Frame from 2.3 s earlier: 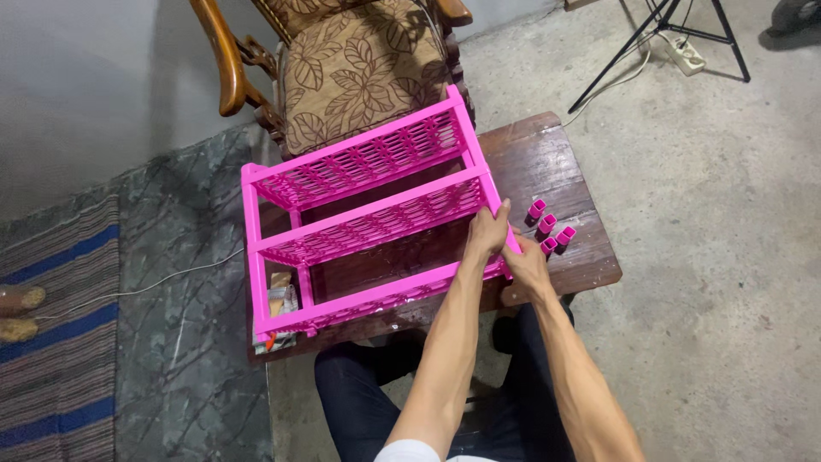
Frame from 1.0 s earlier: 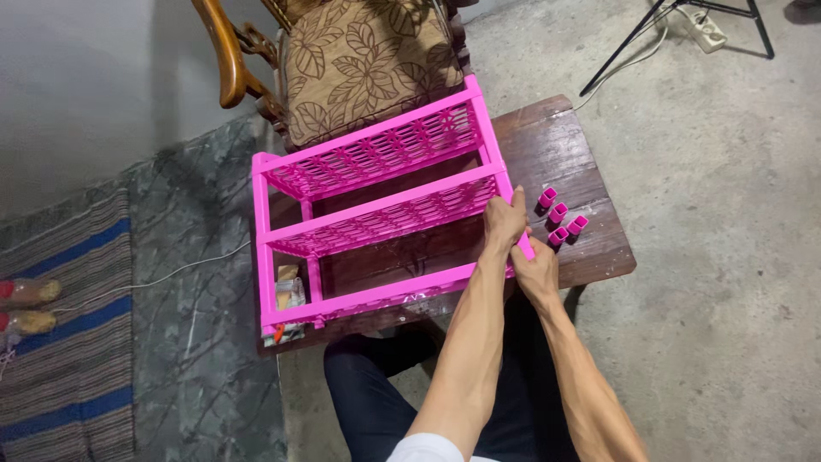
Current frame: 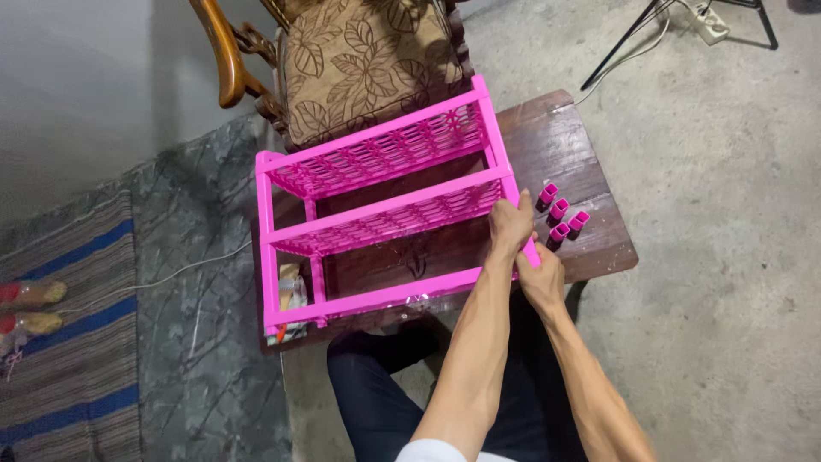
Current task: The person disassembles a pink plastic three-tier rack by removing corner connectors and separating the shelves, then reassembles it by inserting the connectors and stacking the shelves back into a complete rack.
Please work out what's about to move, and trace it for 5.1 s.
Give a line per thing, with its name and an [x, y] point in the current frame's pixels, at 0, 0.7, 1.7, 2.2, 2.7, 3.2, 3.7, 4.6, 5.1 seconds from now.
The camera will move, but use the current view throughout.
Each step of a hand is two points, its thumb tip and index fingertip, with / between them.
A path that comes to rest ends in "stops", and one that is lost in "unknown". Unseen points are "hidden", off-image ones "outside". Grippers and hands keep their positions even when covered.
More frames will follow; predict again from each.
pink plastic three-tier rack: [389, 213] [381, 199] [388, 214] [388, 214] [401, 203] [409, 202] [391, 181] [394, 194] [403, 188]
left hand: [527, 186]/[526, 218] [517, 175]/[517, 210] [475, 193]/[471, 199] [255, 259]/[258, 260] [288, 285]/[290, 289] [304, 279]/[307, 283] [307, 287]/[307, 292] [292, 293]/[294, 294] [303, 319]/[293, 306]
right hand: [517, 246]/[521, 252] [515, 260]/[526, 258] [498, 243]/[511, 229] [296, 295]/[309, 283] [272, 270]/[292, 262] [278, 237]/[288, 247] [266, 223]/[278, 239] [281, 235]/[299, 229] [539, 179]/[544, 170]

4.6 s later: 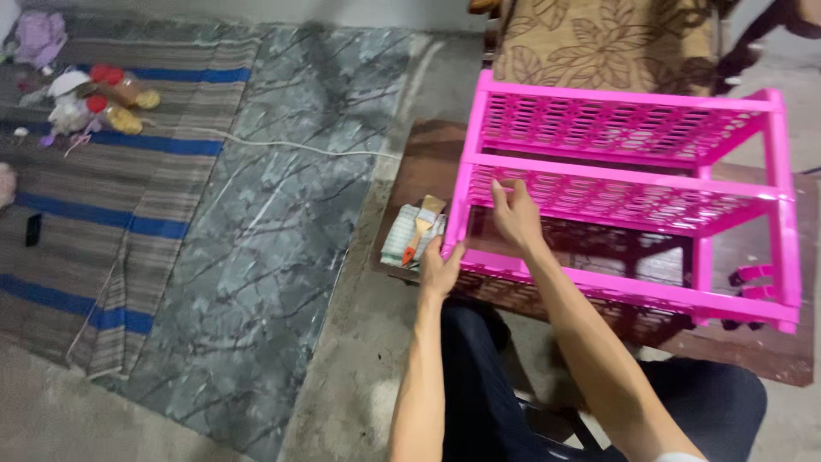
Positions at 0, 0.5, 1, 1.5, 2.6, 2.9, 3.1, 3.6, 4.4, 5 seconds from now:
pink plastic three-tier rack: [621, 199] [617, 196] [607, 197] [611, 203] [636, 230] [639, 181] [643, 176] [632, 169] [643, 161] [672, 149]
left hand: [461, 243]/[455, 243] [454, 272]/[445, 253] [454, 267]/[451, 257] [449, 267]/[448, 260] [442, 170]/[430, 173] [443, 125]/[430, 122] [446, 137]/[431, 128] [436, 128]/[423, 135] [436, 165]/[447, 169] [456, 159]/[445, 135]
right hand: [494, 182]/[503, 183] outside [743, 334]/[751, 315] [767, 331]/[775, 315] outside outside outside outside outside [495, 162]/[438, 123]

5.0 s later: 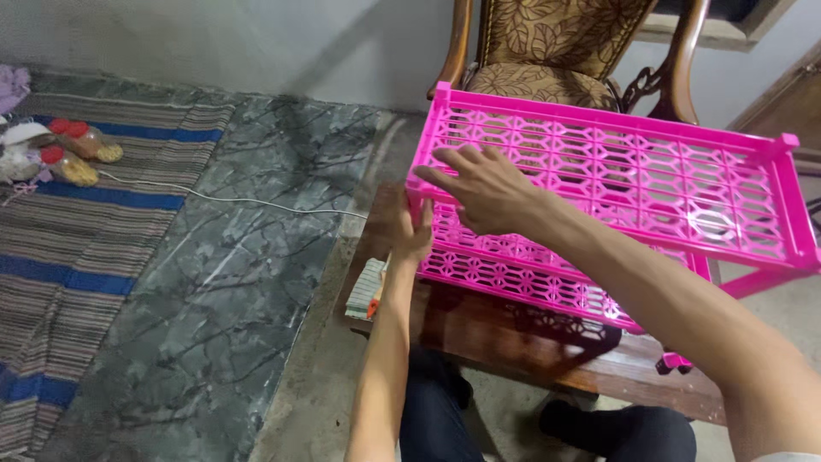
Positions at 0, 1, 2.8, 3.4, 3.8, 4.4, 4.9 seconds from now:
pink plastic three-tier rack: [597, 212] [562, 191] [586, 204] [595, 230] [593, 260] [594, 276] [576, 261]
left hand: [427, 202]/[418, 183] [425, 200]/[409, 182] [406, 205]/[414, 194] [406, 181]/[421, 190] [413, 148]/[426, 166] [475, 224]/[429, 224] [534, 236]/[527, 235]
right hand: [461, 205]/[416, 168] [409, 196]/[410, 180] outside [771, 267]/[768, 262] [813, 274]/[784, 273] outside/[774, 308] outside/[761, 304]

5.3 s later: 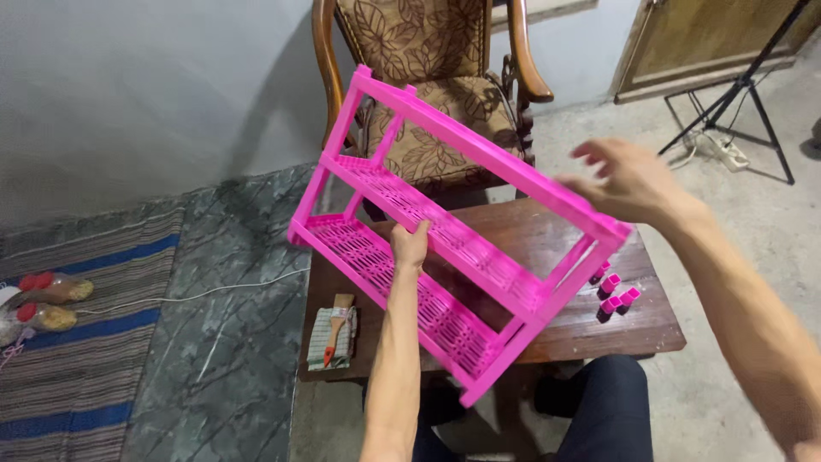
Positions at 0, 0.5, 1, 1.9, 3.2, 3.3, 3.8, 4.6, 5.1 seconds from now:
pink plastic three-tier rack: [449, 237] [442, 213] [465, 221] [477, 234] [468, 247] [468, 244] [462, 248] [467, 246] [462, 250]
pink plastic rack post: hidden hidden hidden [604, 233] [589, 264] [590, 258] [580, 248] stops
left hand: [428, 220]/[425, 219] [430, 199]/[423, 195] [453, 196]/[447, 189] [459, 230]/[464, 218] [457, 238]/[465, 230] [463, 238]/[469, 226] [614, 313]/[584, 301] [610, 321]/[586, 317] [613, 318]/[586, 316]
right hand: [569, 187]/[585, 162] [515, 198]/[535, 170] [532, 224]/[559, 219] [489, 301]/[503, 308] [496, 318]/[503, 330] [529, 304]/[534, 316] [570, 252]/[590, 246] [575, 251]/[599, 252] [573, 250]/[594, 252]

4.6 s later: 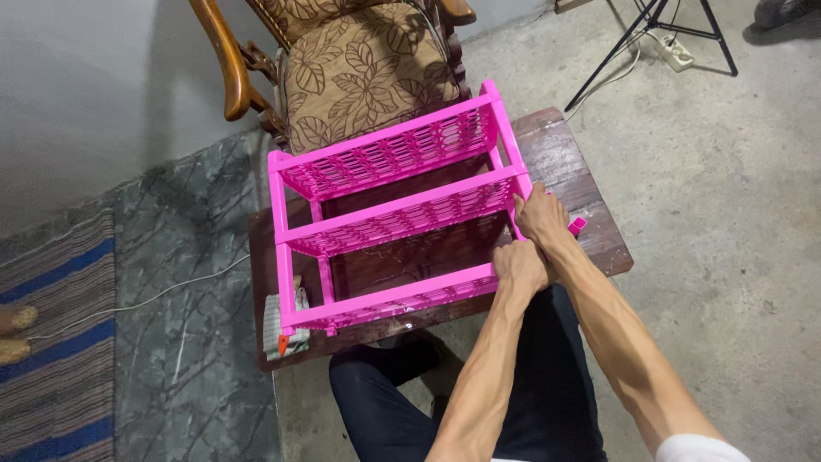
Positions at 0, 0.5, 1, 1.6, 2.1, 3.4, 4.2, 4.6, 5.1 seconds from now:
pink plastic rack post: [527, 193] [526, 195] [528, 203] [533, 225] [539, 220] [545, 223] [539, 227] [545, 225] [544, 220]
left hand: [556, 264]/[533, 263] [559, 261]/[534, 262] [549, 267]/[533, 259] [502, 180]/[480, 164] [501, 173]/[479, 158] [575, 278]/[540, 274] [574, 280]/[543, 278] [569, 282]/[541, 278] [560, 279]/[540, 276]
right hand: [514, 197]/[540, 192] [513, 196]/[535, 193] [513, 201]/[536, 196] [508, 192]/[519, 192] [512, 196]/[524, 194] [520, 202]/[530, 202] [516, 204]/[526, 206] [520, 201]/[533, 204] [517, 200]/[527, 198]

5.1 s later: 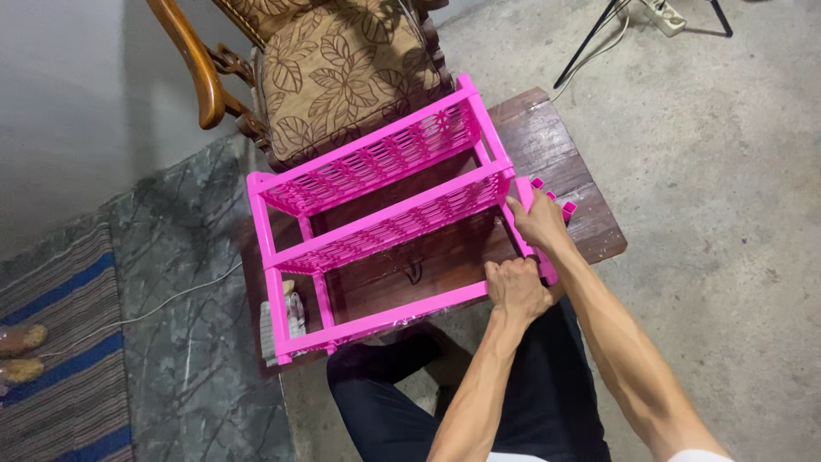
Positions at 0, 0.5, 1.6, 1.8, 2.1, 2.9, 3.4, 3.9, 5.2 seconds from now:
pink plastic three-tier rack: [389, 218] [387, 220] [399, 225] [397, 222] [401, 224] [401, 224] [423, 233] [433, 222] [426, 209]
pink plastic rack post: [536, 221] [545, 206] [540, 186] [539, 185] [548, 179] [552, 196] stops
left hand: [554, 283]/[533, 281] [571, 280]/[530, 272] [501, 288]/[503, 274] [515, 285]/[506, 269] [523, 235]/[506, 223] [366, 256]/[353, 247] [277, 305]/[271, 304] [309, 318]/[310, 308] [323, 312]/[325, 320]
right hand: [506, 203]/[517, 199] [524, 183]/[536, 184] [527, 174]/[537, 166] [528, 170]/[539, 158] [537, 150]/[547, 141] [373, 242]/[380, 224] [299, 326]/[309, 310] [292, 286]/[303, 294] [284, 275]/[309, 282]

